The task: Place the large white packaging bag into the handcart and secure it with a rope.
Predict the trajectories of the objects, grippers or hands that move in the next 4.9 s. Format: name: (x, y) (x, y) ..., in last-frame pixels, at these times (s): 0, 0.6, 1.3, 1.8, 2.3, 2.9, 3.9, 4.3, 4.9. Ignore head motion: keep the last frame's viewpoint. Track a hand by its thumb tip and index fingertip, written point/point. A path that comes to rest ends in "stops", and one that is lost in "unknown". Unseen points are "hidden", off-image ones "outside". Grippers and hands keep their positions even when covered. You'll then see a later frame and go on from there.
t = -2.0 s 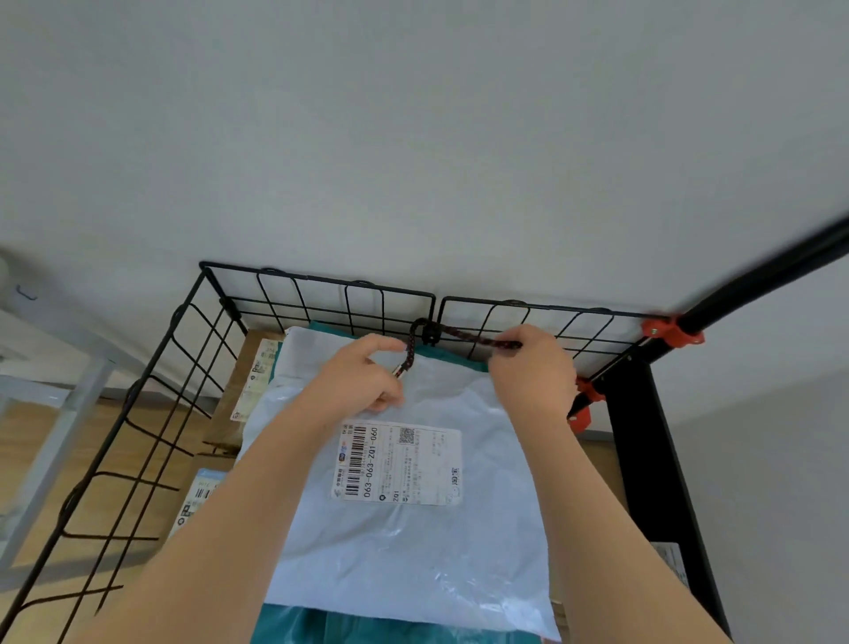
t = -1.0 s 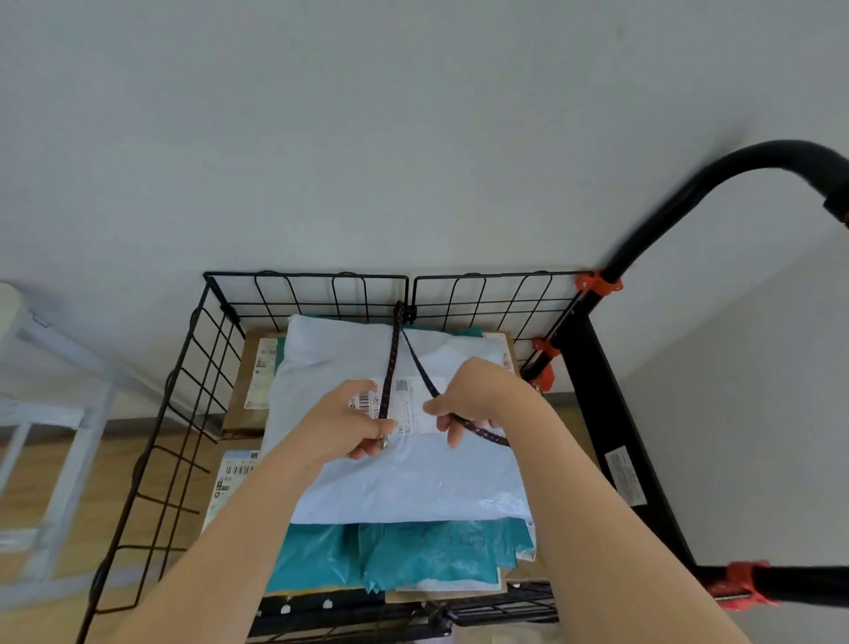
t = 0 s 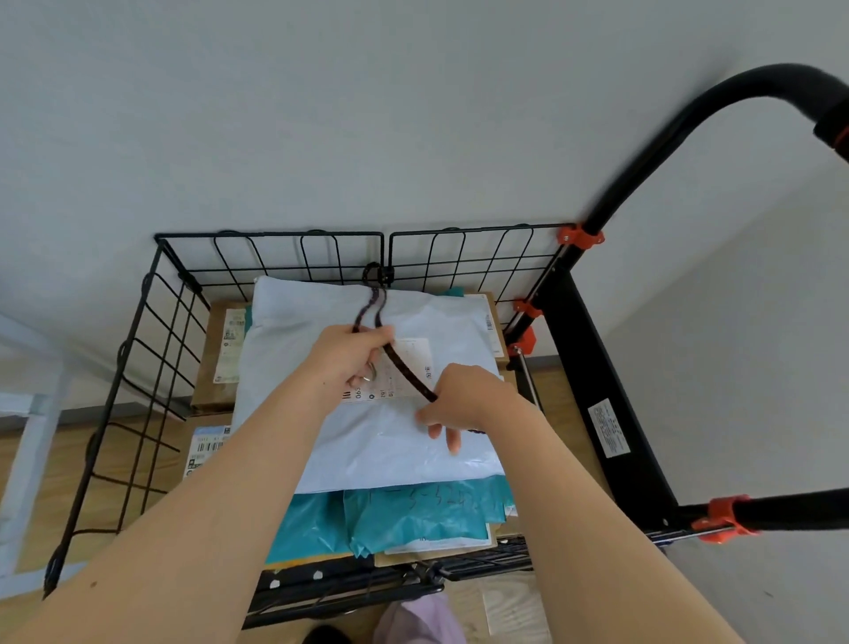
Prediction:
black and red bungee cord with metal hooks: (381, 303) (341, 309) (332, 320) (390, 289) (350, 301) (351, 323) (343, 317) stops
left hand: (392, 331)/(387, 345) (359, 324)/(351, 339) (330, 369)/(334, 395) (328, 371)/(324, 414) (332, 454)/(344, 497) (332, 507)/(337, 503) (329, 518)/(322, 517) (318, 542)/(307, 544) (315, 578)/(311, 562)
right hand: (424, 417)/(433, 435) (454, 371)/(466, 386) (467, 348)/(447, 358) (504, 371)/(505, 374) (403, 466)/(402, 476) (373, 451)/(370, 458) (372, 446)/(372, 445) (373, 441)/(370, 441) (368, 439)/(363, 437)

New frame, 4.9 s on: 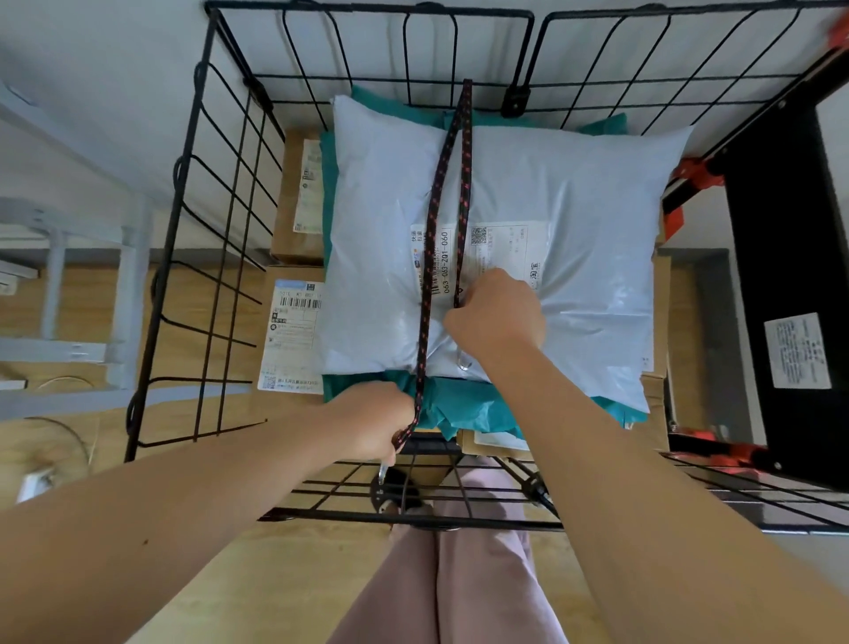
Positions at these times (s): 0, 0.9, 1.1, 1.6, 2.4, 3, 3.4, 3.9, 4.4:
black and red bungee cord with metal hooks: (446, 153) (444, 145) (441, 147) (438, 144) (434, 146) (437, 142) (473, 117) (485, 121) (502, 124)
left hand: (400, 452)/(396, 434) (392, 448)/(384, 440) (388, 449)/(380, 445) (352, 413)/(349, 415) (348, 443)/(346, 444) (354, 444)/(350, 445) (435, 294)/(422, 325) (517, 274)/(511, 298) (558, 275)/(548, 298)
right hand: (473, 320)/(469, 316) (460, 312)/(462, 303) (459, 312)/(463, 303) (458, 313)/(462, 300) (452, 314)/(461, 304) (458, 335)/(469, 327) (507, 365)/(525, 363) (536, 373)/(545, 381) (566, 377)/(549, 371)

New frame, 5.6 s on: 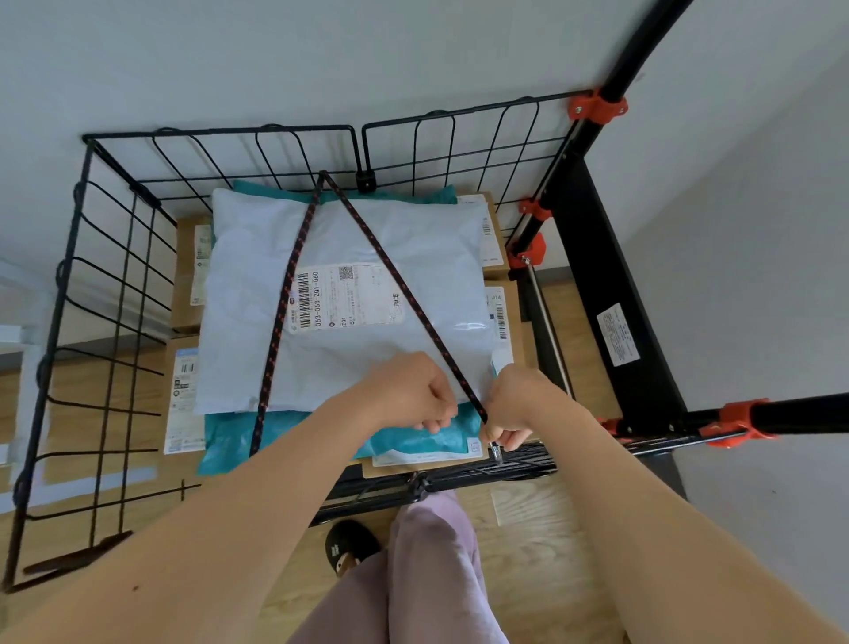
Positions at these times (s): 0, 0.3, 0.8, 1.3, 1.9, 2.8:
left hand: (447, 407)/(454, 418) (448, 426)/(455, 438) (455, 422)/(459, 431) (454, 422)/(462, 431) (431, 354)/(419, 369) (242, 281)/(201, 276)
right hand: (488, 437)/(497, 430) (482, 439)/(492, 432) (492, 449)/(494, 445) (496, 444)/(496, 433) (508, 375)/(508, 378) (475, 290)/(483, 267)

